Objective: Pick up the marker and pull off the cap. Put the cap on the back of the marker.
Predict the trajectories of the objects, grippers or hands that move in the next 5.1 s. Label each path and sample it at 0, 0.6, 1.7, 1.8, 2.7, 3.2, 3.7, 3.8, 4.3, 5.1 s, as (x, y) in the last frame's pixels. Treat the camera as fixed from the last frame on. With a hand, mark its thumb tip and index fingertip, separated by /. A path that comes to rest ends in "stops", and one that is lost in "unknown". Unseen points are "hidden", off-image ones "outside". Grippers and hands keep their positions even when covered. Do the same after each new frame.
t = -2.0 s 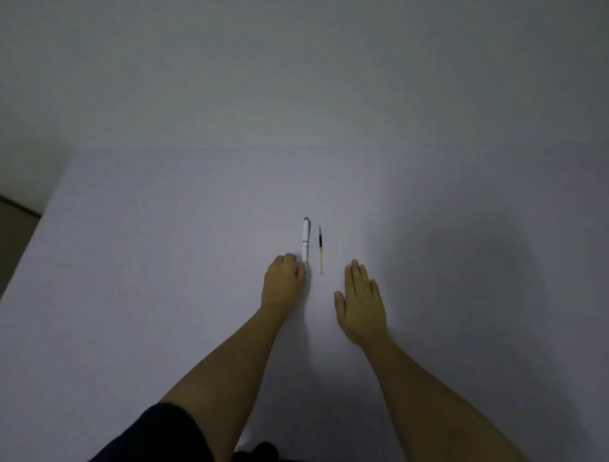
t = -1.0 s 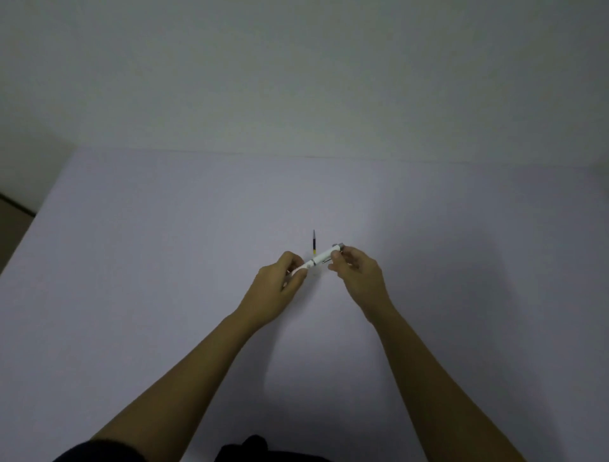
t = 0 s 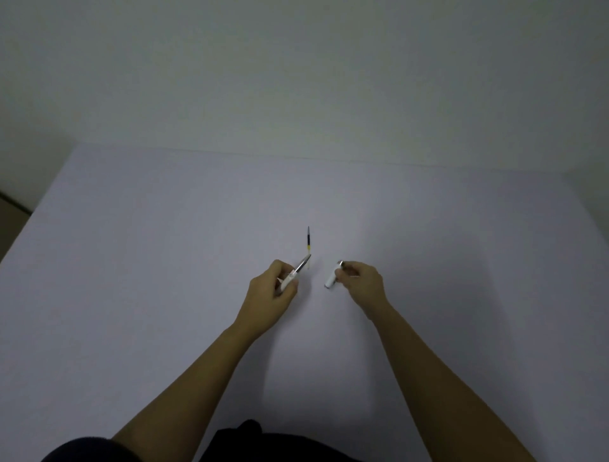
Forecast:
white marker body: (287, 280) (285, 273) (306, 266) (306, 267) (300, 267) (297, 263) (298, 262) (298, 263) (298, 259) (295, 253)
white marker cap: (334, 275) (333, 285) (335, 297) stops
silver conical marker tip: (303, 264) (300, 255) (336, 267) (330, 271) (332, 272) (328, 267) (327, 267) (326, 269) (332, 264) (326, 250)
left hand: (294, 280)/(294, 279) (292, 270)/(294, 268) (304, 264)/(303, 272) (304, 268)/(305, 265) (299, 268)/(303, 265) (296, 265)/(300, 259) (297, 263)/(302, 258) (297, 263)/(301, 260) (296, 262)/(301, 253) (294, 254)/(302, 255)
right hand: (338, 270)/(335, 267) (337, 280)/(342, 277) (322, 263)/(321, 249) (323, 255)/(318, 247) (320, 268)/(320, 261) (321, 261)/(321, 253) (320, 245)/(325, 248) (322, 245)/(327, 255) (317, 254)/(320, 245) (323, 240)/(323, 227)

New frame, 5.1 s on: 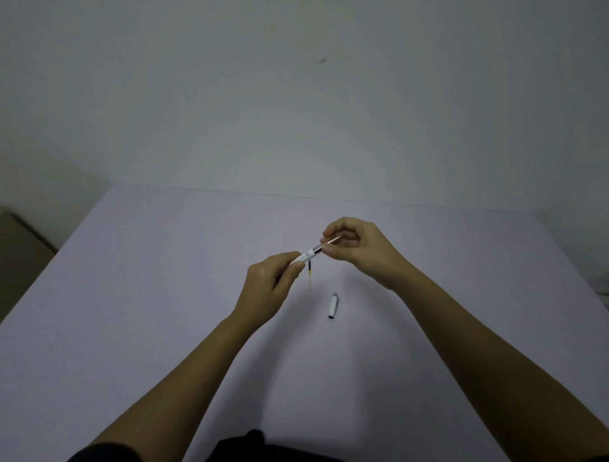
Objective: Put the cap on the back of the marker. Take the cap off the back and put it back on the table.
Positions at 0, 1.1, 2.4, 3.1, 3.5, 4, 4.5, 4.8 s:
white marker body: (301, 259) (301, 279) (298, 265) (306, 258) (296, 256) (286, 243) stops
silver conical marker tip: (325, 245) (312, 240) (343, 307) (365, 296) stops
white ink cartridge: hidden (307, 258) (303, 245) (309, 239) (326, 218) (320, 266) hidden hidden
left hand: (300, 260)/(306, 262) (308, 279)/(302, 281) (303, 268)/(297, 275) (310, 261)/(305, 268) (301, 260)/(293, 268) (290, 245)/(286, 251) (292, 245)/(288, 252) (287, 247)/(283, 252)
right hand: (323, 248)/(323, 236) (314, 235)/(305, 232) (343, 299)/(349, 306) (311, 230)/(309, 225) (330, 205)/(329, 202) (318, 257)/(323, 258) (308, 259)/(313, 258) (307, 259)/(311, 258)

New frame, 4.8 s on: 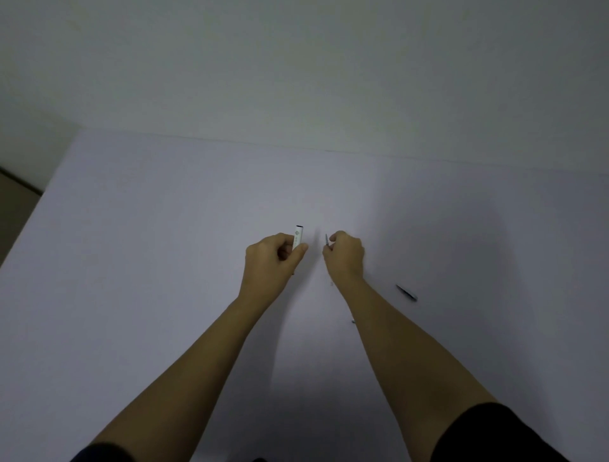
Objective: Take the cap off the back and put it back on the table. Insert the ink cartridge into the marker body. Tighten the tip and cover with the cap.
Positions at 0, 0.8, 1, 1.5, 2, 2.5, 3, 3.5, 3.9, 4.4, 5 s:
white marker body: (297, 238) (327, 258) (329, 260) (336, 249) (337, 248) (337, 248) (330, 253) (330, 271) (329, 268) (322, 262) (334, 261)
silver conical marker tip: (406, 292) (406, 292) (406, 292) (406, 292) (406, 292) (405, 293) (397, 238) (401, 220) (385, 230) (392, 250) (390, 263)
black and yellow ink cartridge: (329, 259) (359, 223) (365, 239) (379, 266) (377, 246) (366, 234) (360, 242) (366, 274) (367, 275) (370, 281) hidden
left hand: (303, 243)/(297, 248) (335, 267)/(325, 272) (336, 266)/(329, 259) (333, 266)/(328, 264) (335, 264)/(326, 264) (333, 260)/(329, 263) (327, 266)/(321, 267) (323, 285)/(316, 284) (324, 284)/(316, 280) (312, 271)/(316, 262) (316, 268)/(322, 255)
right hand: (329, 244)/(333, 241) (365, 182)/(366, 173) (369, 188)/(369, 179) (385, 200)/(372, 207) (397, 203)/(378, 209) (401, 295)/(403, 284) (395, 233)/(396, 228) (402, 210)/(407, 203) (385, 218)/(389, 207) (391, 247)/(399, 241) (383, 258)/(382, 256)

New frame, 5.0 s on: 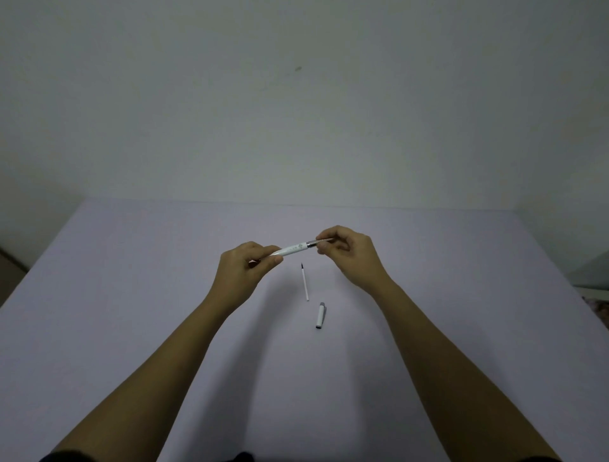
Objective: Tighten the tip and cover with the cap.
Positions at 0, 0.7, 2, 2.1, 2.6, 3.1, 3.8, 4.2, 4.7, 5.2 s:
white marker body: (288, 251) (287, 248) (278, 241) (278, 241) (278, 240) (278, 240) (280, 243) (275, 246) (270, 248) (269, 258)
white marker cap: (321, 315) (321, 315) (321, 315) (321, 315) (321, 315) (321, 315) (321, 315) (321, 315) (320, 309) (323, 231)
silver conical marker tip: (320, 242) (315, 243) (306, 231) (309, 233) (308, 232) (308, 232) (305, 234) (299, 230) (293, 231) (292, 242)
left hand: (277, 255)/(280, 248) (275, 253)/(278, 242) (266, 246)/(270, 238) (266, 246)/(270, 239) (267, 246)/(271, 237) (267, 246)/(270, 237) (269, 251)/(271, 239) (264, 253)/(267, 244) (261, 256)/(264, 246) (259, 266)/(263, 258)
right hand: (319, 244)/(316, 242) (319, 237)/(314, 247) (308, 228)/(306, 225) (308, 230)/(307, 230) (305, 232)/(306, 232) (302, 233)/(304, 234) (306, 229)/(305, 235) (330, 264)/(331, 266) (318, 307)/(324, 311) (320, 230)/(322, 224)

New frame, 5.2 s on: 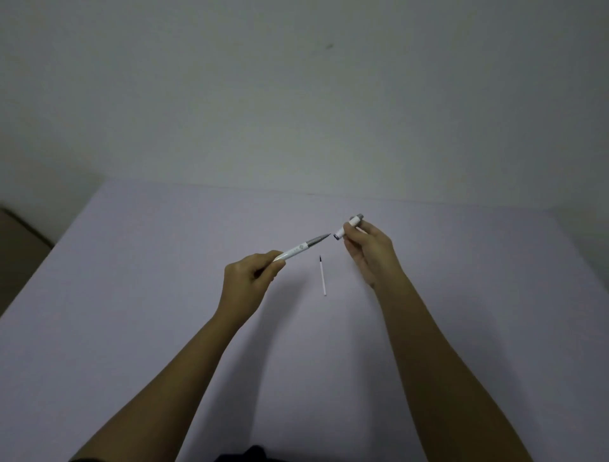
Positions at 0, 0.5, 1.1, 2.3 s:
white marker body: (290, 253) (289, 250) (301, 260) (299, 278)
white marker cap: (348, 227) (343, 224) (329, 237) (303, 252)
left hand: (280, 261)/(284, 253) (279, 258)/(283, 251) (299, 265)/(294, 272) (302, 284)/(294, 294)
right hand: (345, 225)/(347, 220) (346, 219)/(344, 219) (327, 231)/(325, 232) (332, 296)/(341, 281)

